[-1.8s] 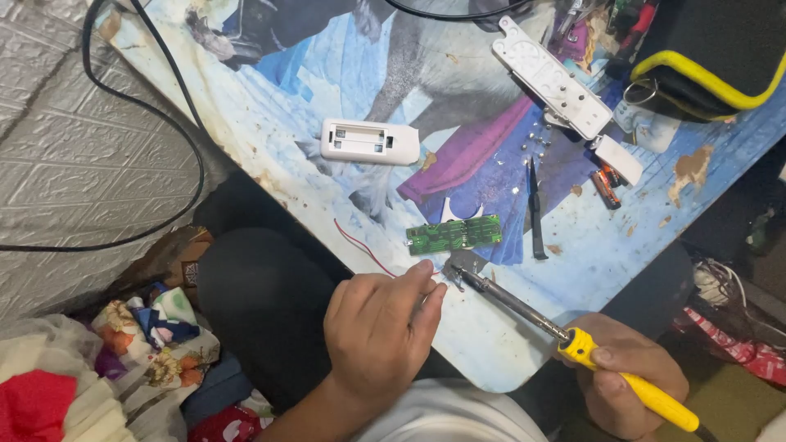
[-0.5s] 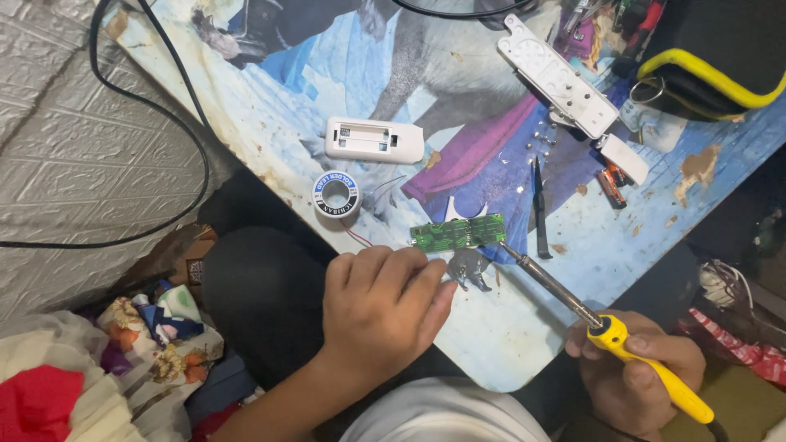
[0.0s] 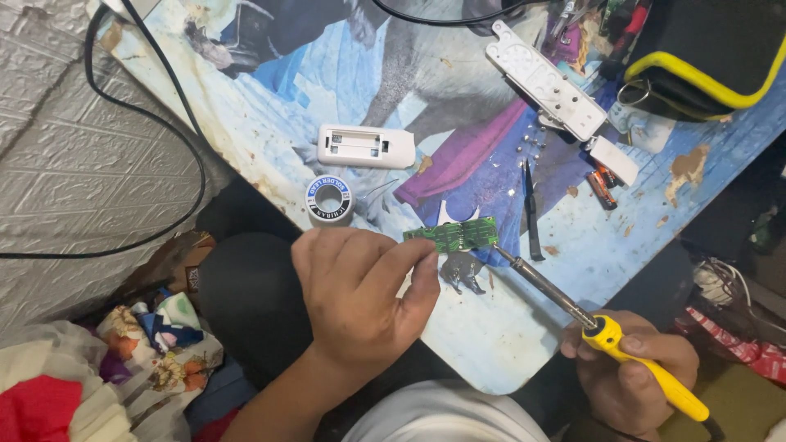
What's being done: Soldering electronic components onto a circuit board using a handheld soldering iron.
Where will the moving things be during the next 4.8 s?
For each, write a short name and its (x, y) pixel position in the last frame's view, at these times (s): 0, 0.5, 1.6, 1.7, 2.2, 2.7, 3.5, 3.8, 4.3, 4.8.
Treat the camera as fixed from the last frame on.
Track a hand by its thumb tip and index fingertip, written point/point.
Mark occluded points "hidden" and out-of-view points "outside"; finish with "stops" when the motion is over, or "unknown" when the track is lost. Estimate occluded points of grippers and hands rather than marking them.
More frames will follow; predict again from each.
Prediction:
yellow-handled soldering iron: (602, 333) (608, 335) (584, 328) (591, 337) (592, 338) (585, 337) (583, 335) (584, 337) (581, 335) (577, 334)
green circuit board: (451, 236) (451, 236) (471, 252) stops
left hand: (429, 249)/(427, 253) (423, 251)/(422, 265) (435, 260)/(430, 267) (444, 254)/(440, 260) (447, 259)/(440, 272) (441, 251)/(432, 263) (453, 248)/(446, 260) stops
right hand: (629, 365)/(623, 346) (636, 369)/(632, 351) (585, 356)/(587, 316) (605, 379)/(612, 350) (598, 369)/(615, 347) (597, 364)/(604, 344) (599, 366)/(603, 342) (603, 368)/(605, 342) (594, 360)/(600, 340) (591, 358)/(592, 339)

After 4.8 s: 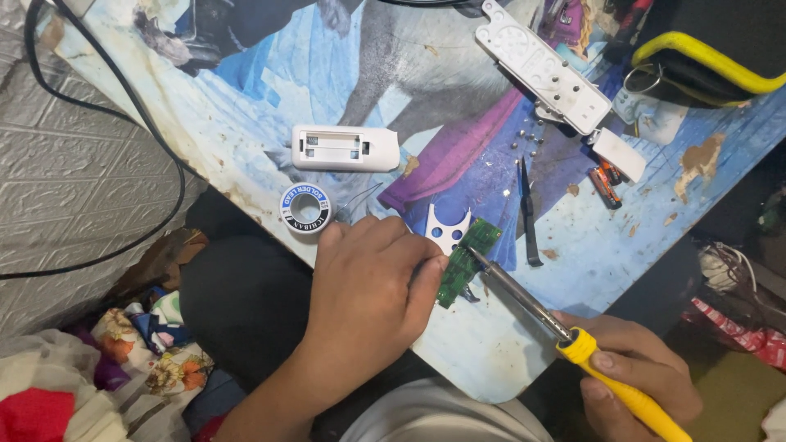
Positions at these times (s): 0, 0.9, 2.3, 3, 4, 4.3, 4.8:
yellow-handled soldering iron: (576, 346) (565, 347) (567, 347) (565, 347) (558, 347) stops
right hand: (591, 373)/(593, 352) (580, 375)/(577, 354) (583, 377)/(582, 355) (580, 381)/(579, 358) (570, 373)/(568, 352) (574, 372)/(569, 353) (567, 370)/(564, 355)

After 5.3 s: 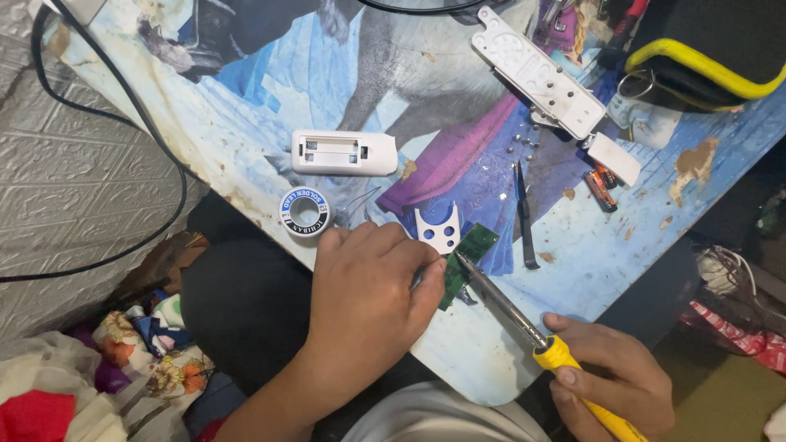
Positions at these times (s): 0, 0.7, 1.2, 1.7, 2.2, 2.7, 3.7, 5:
yellow-handled soldering iron: (551, 354) (553, 353) (555, 352) (573, 349) (595, 291) (532, 236) (520, 239) (529, 246)
left hand: (438, 262)/(428, 270) (439, 262)/(429, 270) (440, 265)/(431, 270) (442, 272)/(431, 264) (474, 301)/(428, 264) (449, 297)/(430, 268) (438, 288)/(429, 255) (463, 296)/(448, 254)
right hand: (561, 377)/(557, 365) (560, 374)/(556, 363) (564, 374)/(561, 363) (587, 369)/(587, 357) (588, 332)/(543, 295) (505, 288)/(507, 274) (502, 293)/(503, 273) (494, 297)/(510, 283)

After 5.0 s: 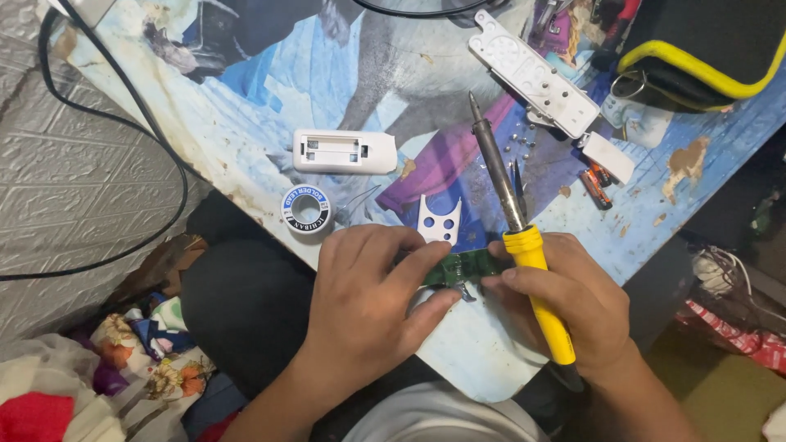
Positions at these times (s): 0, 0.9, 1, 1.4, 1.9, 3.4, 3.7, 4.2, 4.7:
yellow-handled soldering iron: (523, 242) (519, 249) (519, 249) (521, 249) (519, 245) (509, 234) (503, 233) stops
green circuit board: (461, 268) (458, 276) (458, 276) (458, 276) (456, 274) (442, 241) stops
left hand: (458, 291)/(444, 250) (454, 289)/(447, 263) (453, 289)/(447, 261) (455, 289)/(447, 262) (453, 288)/(447, 259) (439, 260)/(429, 227) stops
right hand: (489, 293)/(504, 278) (491, 301)/(502, 286) (489, 301)/(504, 285) (489, 301)/(505, 286) (487, 299)/(501, 284) (482, 291)/(492, 268) (479, 291)/(487, 265) stops

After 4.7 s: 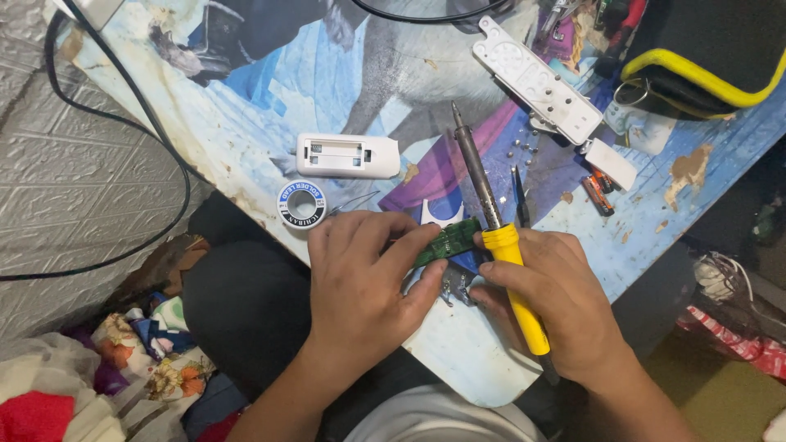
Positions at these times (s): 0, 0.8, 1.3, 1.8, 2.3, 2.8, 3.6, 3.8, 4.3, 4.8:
yellow-handled soldering iron: (500, 238) (569, 279) (520, 254) (511, 248) (512, 248) (510, 249) stops
green circuit board: (443, 243) (443, 240) (441, 238) (441, 239) (440, 239) (440, 239) (434, 235) stops
thin red wire: hidden hidden hidden hidden hidden hidden (383, 224) (374, 223) (354, 234) (354, 234)
left hand: (442, 260)/(434, 233) (442, 257)/(432, 223) (440, 258)/(427, 225) (440, 255)/(429, 228) (437, 253)/(427, 225) (439, 254)/(430, 229) (430, 249)/(432, 245) (439, 260)/(435, 254) (439, 267)/(439, 253) (440, 267)/(441, 250)
right hand: (478, 295)/(487, 270) (573, 355)/(584, 294) (497, 336)/(508, 283) (495, 336)/(501, 278) stops

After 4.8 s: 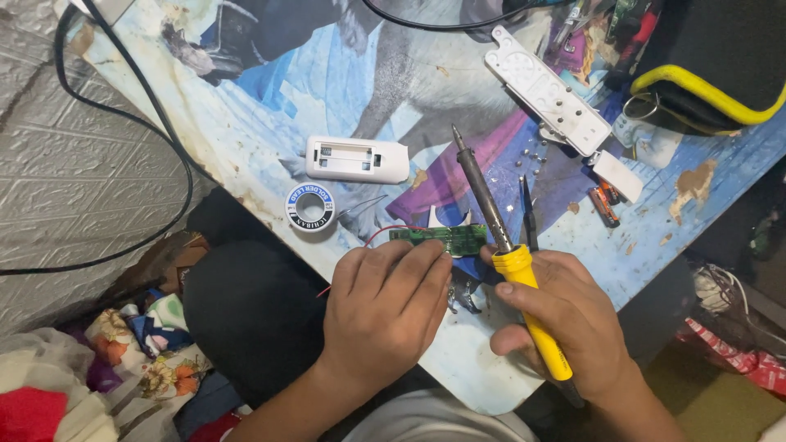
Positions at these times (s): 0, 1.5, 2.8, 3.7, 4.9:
yellow-handled soldering iron: (512, 260) (513, 258) (515, 256) (558, 275) (567, 307)
right hand: (498, 349)/(503, 288) (496, 347)/(504, 288) (498, 345)/(505, 283) (569, 357)/(563, 292) (609, 344)/(567, 321)

